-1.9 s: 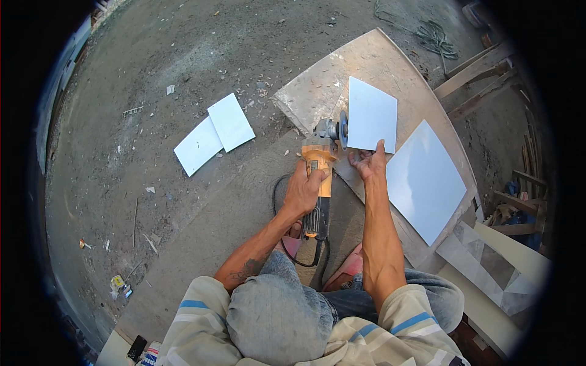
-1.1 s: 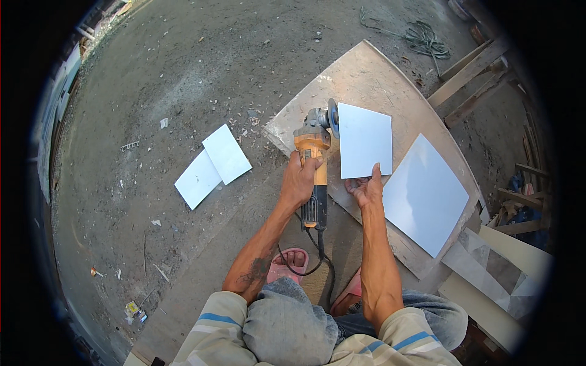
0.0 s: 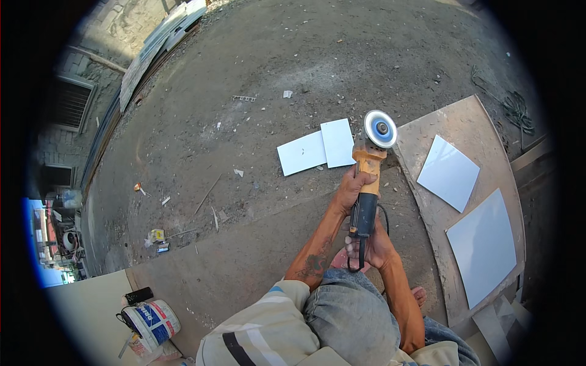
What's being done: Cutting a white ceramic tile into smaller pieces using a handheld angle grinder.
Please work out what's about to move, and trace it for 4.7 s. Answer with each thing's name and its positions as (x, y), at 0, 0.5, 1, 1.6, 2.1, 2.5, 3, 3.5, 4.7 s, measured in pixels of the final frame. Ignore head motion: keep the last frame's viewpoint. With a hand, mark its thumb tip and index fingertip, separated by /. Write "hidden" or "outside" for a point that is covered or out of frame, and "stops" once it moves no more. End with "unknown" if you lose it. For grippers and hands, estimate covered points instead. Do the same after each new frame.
orange and black angle grinder: (368, 172) (371, 168) (354, 204) (347, 217) (342, 216) (341, 214) (404, 223) stops
small white ceramic tile: (449, 173) (449, 173) (449, 173) (449, 171) (452, 174) (510, 201) (503, 263) (436, 251) (424, 239)
left hand: (373, 177)/(374, 169) (364, 174)/(369, 168) (345, 212)/(341, 193) (340, 225)/(334, 205) (335, 223)/(328, 207) (335, 221)/(324, 202) (385, 241)/(384, 229) (431, 238)/(424, 222) (413, 243)/(411, 231)
right hand: (377, 210)/(349, 230) (370, 212)/(351, 218) (364, 214)/(363, 220) (435, 187)/(467, 191) (461, 181)/(464, 188) (519, 200)/(511, 206) (510, 280)/(496, 273) (438, 280)/(434, 273) (389, 248)/(405, 231)

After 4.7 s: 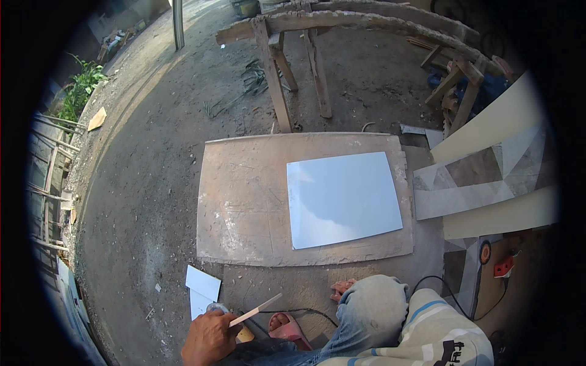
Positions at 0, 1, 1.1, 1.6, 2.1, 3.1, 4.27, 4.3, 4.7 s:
small white ceramic tile: (249, 314) (253, 328) (257, 324) (279, 312) (281, 312) (273, 301) (283, 284) (284, 284) (290, 282)
large white ceramic tile: (344, 199) (344, 199) (344, 199) (344, 199) (349, 198) (358, 165) (456, 158) (459, 161) (470, 193)
left hand: (240, 328)/(233, 324) (246, 345)/(238, 340) (249, 342)/(242, 337) (264, 331)/(257, 324) (268, 327)/(261, 323) (258, 316)/(252, 309) (267, 293)/(261, 283) (267, 293)/(261, 283) (270, 291)/(265, 286)
right hand: (295, 295)/(284, 279) (354, 291)/(348, 276) (357, 286)/(352, 270) (368, 246)/(372, 225) (333, 241)/(296, 226) (333, 151)/(323, 151) (491, 104)/(491, 114) (494, 108)/(494, 117) (500, 149)/(503, 156)

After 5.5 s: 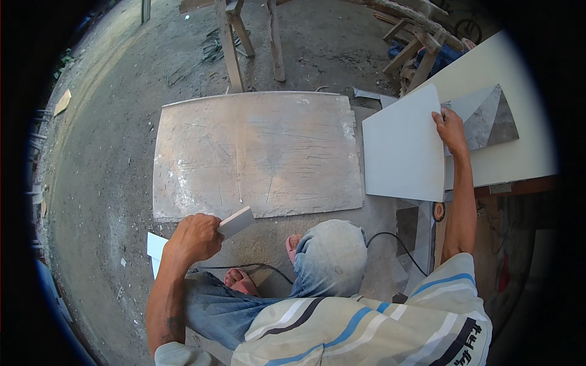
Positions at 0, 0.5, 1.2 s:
small white ceramic tile: (233, 224) (234, 224) (249, 238)
large white ceramic tile: (406, 148) (403, 142) (383, 119)
left hand: (216, 238)/(214, 234) (217, 240)/(217, 234) (237, 262)/(233, 253)
right hand: (435, 112)/(439, 117) (432, 102)/(437, 104) (331, 262)/(329, 231)

